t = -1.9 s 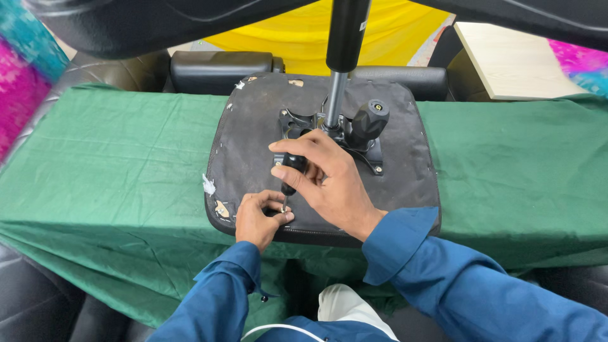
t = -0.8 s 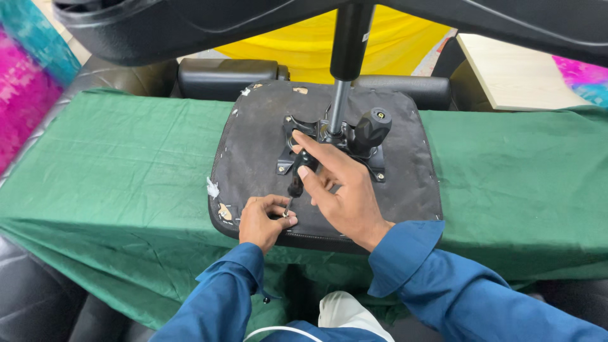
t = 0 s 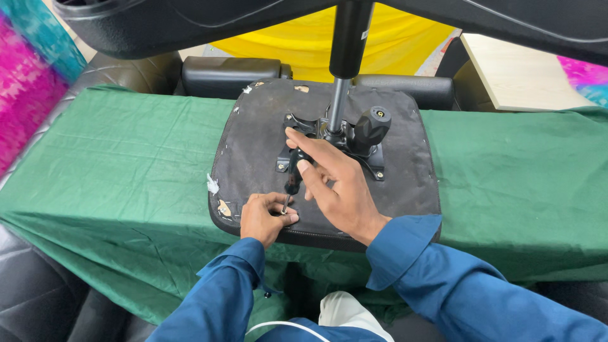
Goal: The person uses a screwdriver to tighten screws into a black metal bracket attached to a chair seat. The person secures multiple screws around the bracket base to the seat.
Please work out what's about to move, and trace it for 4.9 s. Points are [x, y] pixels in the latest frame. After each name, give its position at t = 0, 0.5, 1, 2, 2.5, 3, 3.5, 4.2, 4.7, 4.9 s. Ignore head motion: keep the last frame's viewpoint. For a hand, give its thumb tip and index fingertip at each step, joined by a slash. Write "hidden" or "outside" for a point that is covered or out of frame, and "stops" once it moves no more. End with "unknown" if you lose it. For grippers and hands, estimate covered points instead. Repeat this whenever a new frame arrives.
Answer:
right hand: [302, 168]/[291, 135] [295, 171]/[284, 142] [290, 170]/[282, 144] [296, 174]/[286, 150] [300, 171]/[289, 135] [306, 171]/[293, 133] [310, 166]/[297, 137] [305, 168]/[298, 135] [300, 170]/[292, 141] [293, 171]/[291, 147]

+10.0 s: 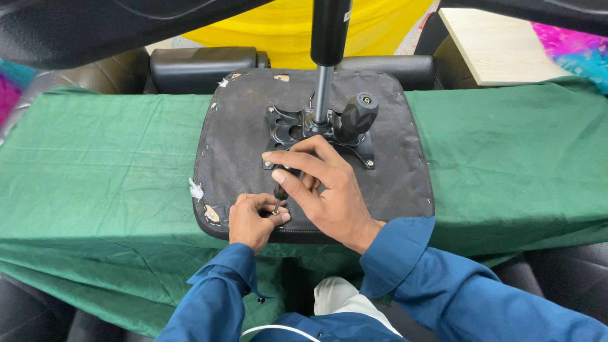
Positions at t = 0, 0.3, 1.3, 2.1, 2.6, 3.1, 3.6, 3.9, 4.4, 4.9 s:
left hand: [287, 217]/[281, 204] [287, 217]/[281, 204] [287, 216]/[280, 205] [285, 218]/[280, 207] [285, 218]/[281, 205] [284, 220]/[277, 198] [278, 218]/[275, 196] [278, 218]/[276, 196] [287, 224]/[268, 181] [288, 221]/[254, 178]
right hand: [281, 176]/[268, 154] [293, 178]/[273, 149] [289, 177]/[270, 152] [273, 177]/[265, 154] [278, 172]/[267, 154] [293, 171]/[272, 142] [294, 169]/[275, 136] [293, 169]/[279, 134] [304, 160]/[285, 134] [291, 156]/[277, 137]

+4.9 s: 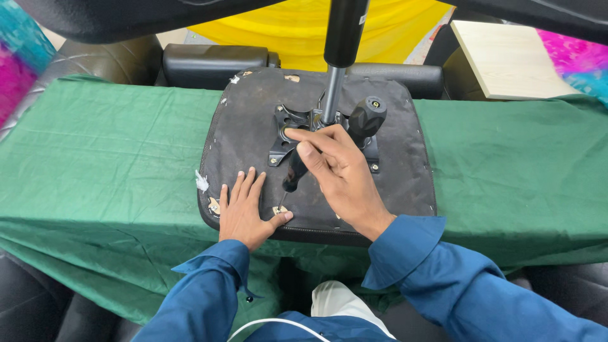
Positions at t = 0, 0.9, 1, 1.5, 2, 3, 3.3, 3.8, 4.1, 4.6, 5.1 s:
right hand: [302, 151]/[288, 133] [302, 157]/[285, 130] [298, 158]/[283, 136] [308, 159]/[289, 129] [308, 155]/[291, 128] [293, 165]/[287, 139] [312, 159]/[298, 130] [303, 162]/[293, 136] [307, 162]/[295, 130] [311, 160]/[294, 132] [296, 172]/[289, 143]

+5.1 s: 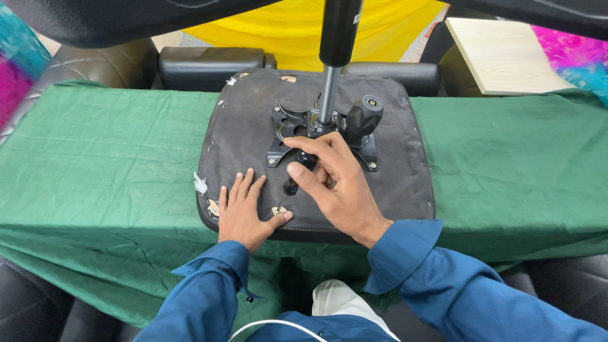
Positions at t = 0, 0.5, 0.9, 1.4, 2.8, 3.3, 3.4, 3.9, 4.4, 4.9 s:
right hand: [294, 172]/[288, 143] [294, 171]/[287, 148] [313, 166]/[299, 131] [307, 166]/[295, 134] [305, 168]/[295, 131] [309, 166]/[296, 129] [304, 168]/[294, 132] [309, 169]/[296, 131] [308, 168]/[296, 133] [287, 170]/[282, 145]

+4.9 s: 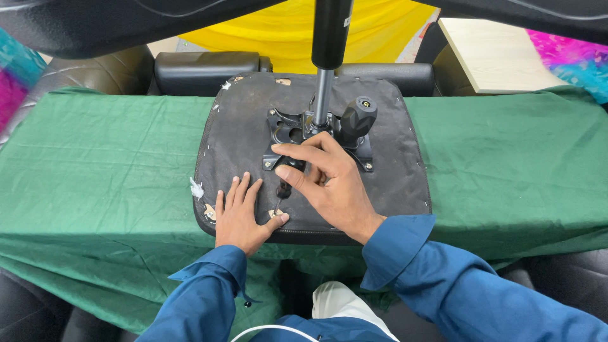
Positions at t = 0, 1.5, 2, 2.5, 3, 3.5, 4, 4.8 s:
right hand: [282, 173]/[277, 149] [296, 169]/[284, 137] [303, 164]/[287, 132] [291, 164]/[280, 138] [285, 169]/[278, 147] [295, 165]/[283, 140] [305, 168]/[283, 140] [286, 174]/[276, 149]

